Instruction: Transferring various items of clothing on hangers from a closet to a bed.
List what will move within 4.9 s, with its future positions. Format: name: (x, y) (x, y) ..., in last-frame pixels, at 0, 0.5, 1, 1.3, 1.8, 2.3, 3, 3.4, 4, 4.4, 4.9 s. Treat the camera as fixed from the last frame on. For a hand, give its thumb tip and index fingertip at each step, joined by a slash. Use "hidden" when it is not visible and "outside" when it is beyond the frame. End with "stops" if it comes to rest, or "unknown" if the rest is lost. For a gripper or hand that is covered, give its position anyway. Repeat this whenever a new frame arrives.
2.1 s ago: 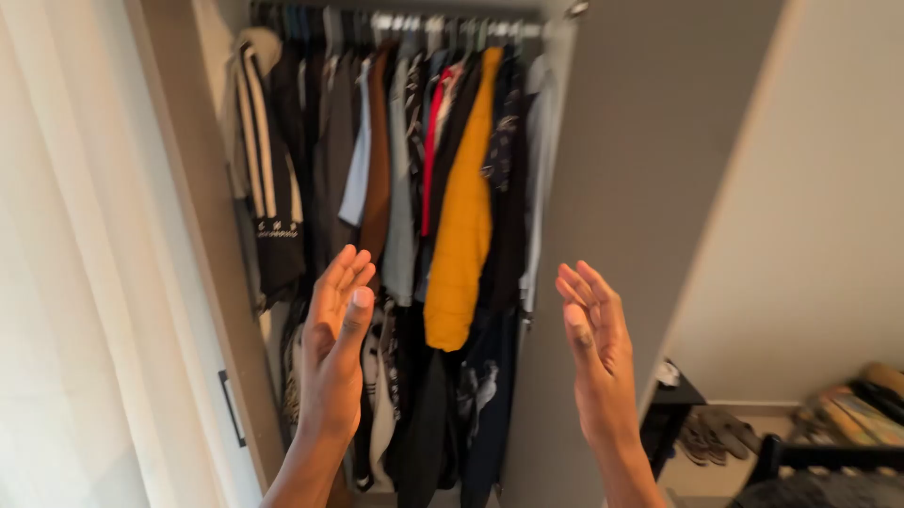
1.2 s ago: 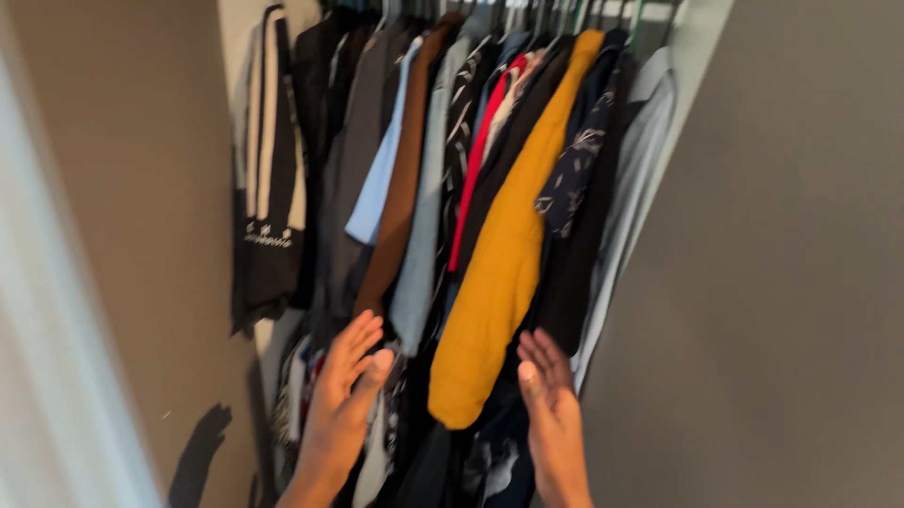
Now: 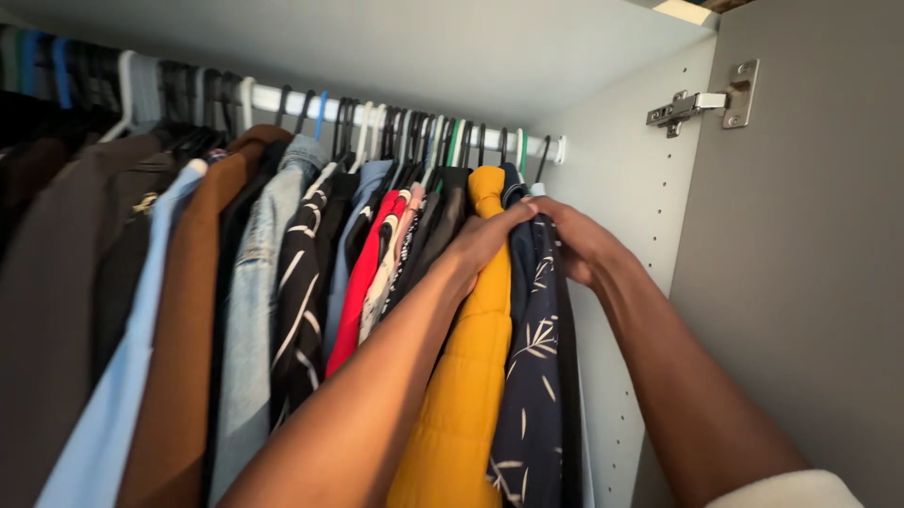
yellow jacket bunch on hangers: (487, 360) (497, 352) (508, 334) (513, 335) (558, 442) outside outside hidden hidden hidden hidden
left hand: (533, 208)/(532, 226) (521, 206)/(530, 214) (538, 211)/(539, 215) (551, 218)/(552, 210) (696, 507)/(631, 334) unknown
right hand: (531, 200)/(517, 211) (529, 196)/(530, 212) (549, 188)/(541, 200) (564, 201)/(554, 215) (689, 423)/(667, 335) unknown

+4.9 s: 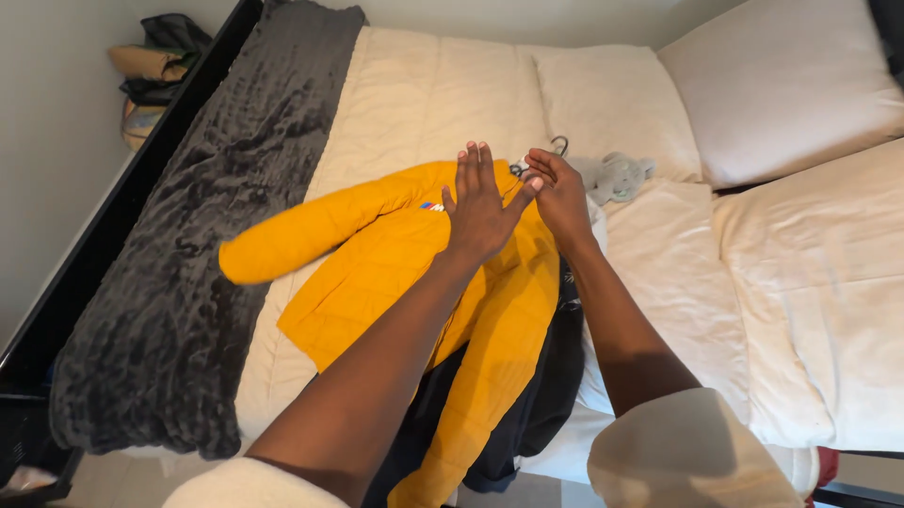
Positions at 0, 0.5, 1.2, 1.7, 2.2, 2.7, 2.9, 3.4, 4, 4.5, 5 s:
yellow jacket bunch on hangers: (438, 289) (402, 312) stops
left hand: (539, 185)/(477, 145) (404, 241)/(347, 209) outside unknown
right hand: (529, 177)/(527, 152) (427, 221)/(432, 198) outside unknown

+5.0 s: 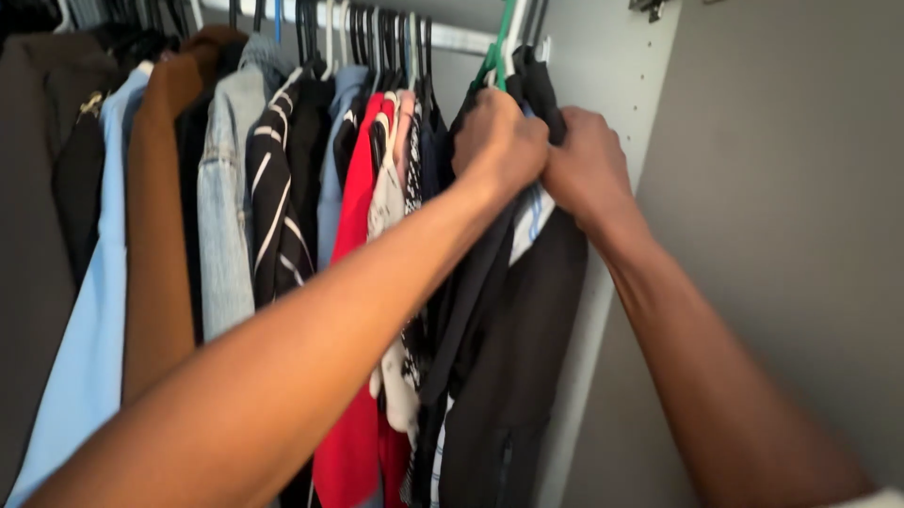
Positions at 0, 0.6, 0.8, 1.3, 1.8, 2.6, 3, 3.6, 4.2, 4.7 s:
dark Vans shirt bunch on hangers: (508, 317) outside hidden hidden hidden hidden hidden hidden hidden hidden
left hand: (532, 124)/(495, 114) outside outside unknown
right hand: (533, 144)/(550, 150) outside outside unknown

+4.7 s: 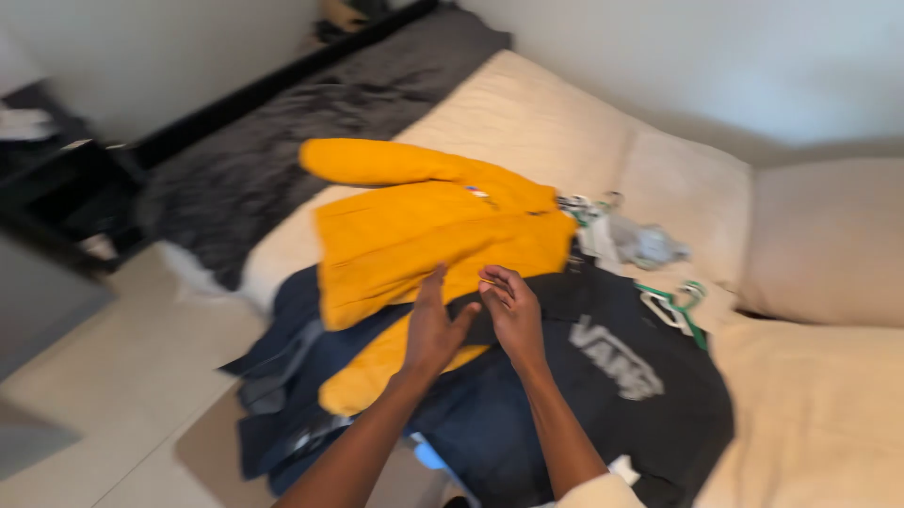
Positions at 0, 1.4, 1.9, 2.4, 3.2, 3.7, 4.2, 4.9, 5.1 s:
left hand: (477, 311)/(443, 266) outside unknown
right hand: (483, 286)/(487, 270) outside unknown

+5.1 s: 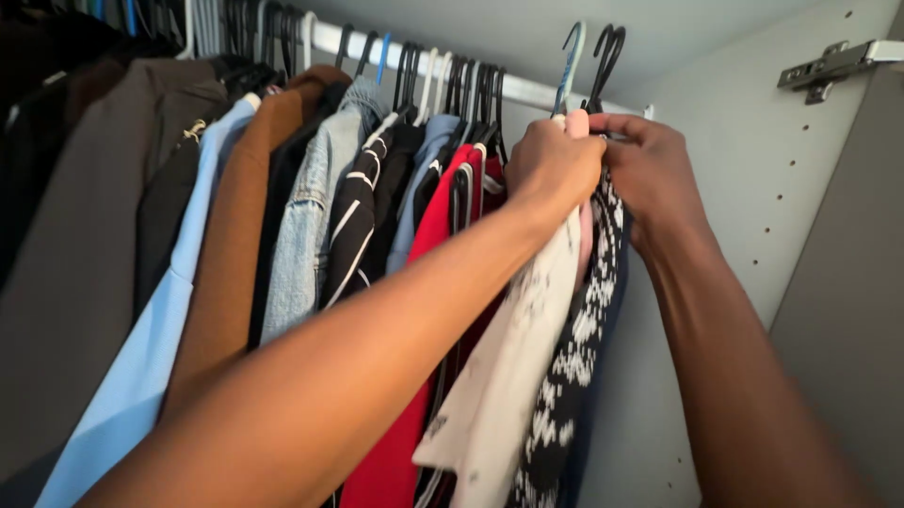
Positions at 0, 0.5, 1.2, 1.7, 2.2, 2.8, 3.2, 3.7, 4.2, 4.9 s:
cream, pink and patterned shirts on hangers: (544, 332) outside hidden hidden hidden hidden hidden hidden hidden hidden
left hand: (589, 129)/(573, 151) (653, 474)/(599, 416) unknown
right hand: (589, 143)/(581, 130) (640, 462)/(625, 383) unknown

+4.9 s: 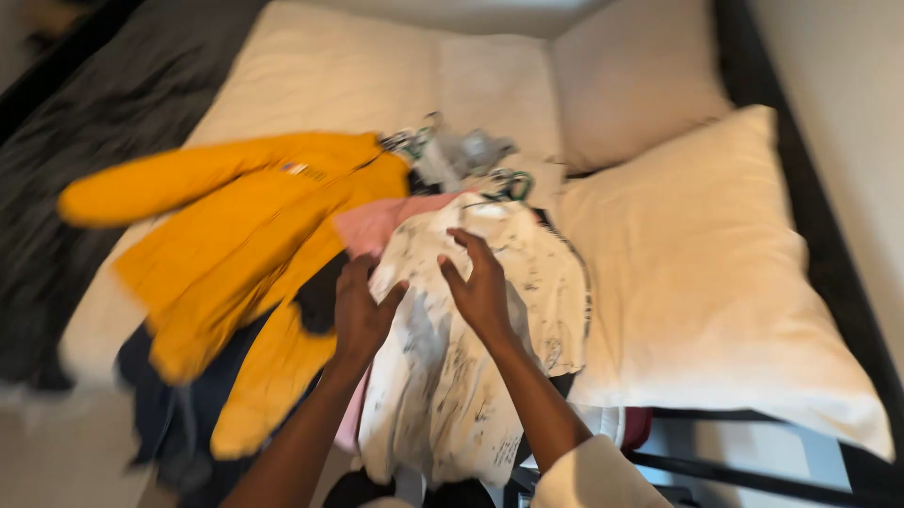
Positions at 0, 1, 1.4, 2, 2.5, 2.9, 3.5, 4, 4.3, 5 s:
left hand: (405, 287)/(372, 261) outside unknown
right hand: (440, 259)/(451, 233) outside unknown

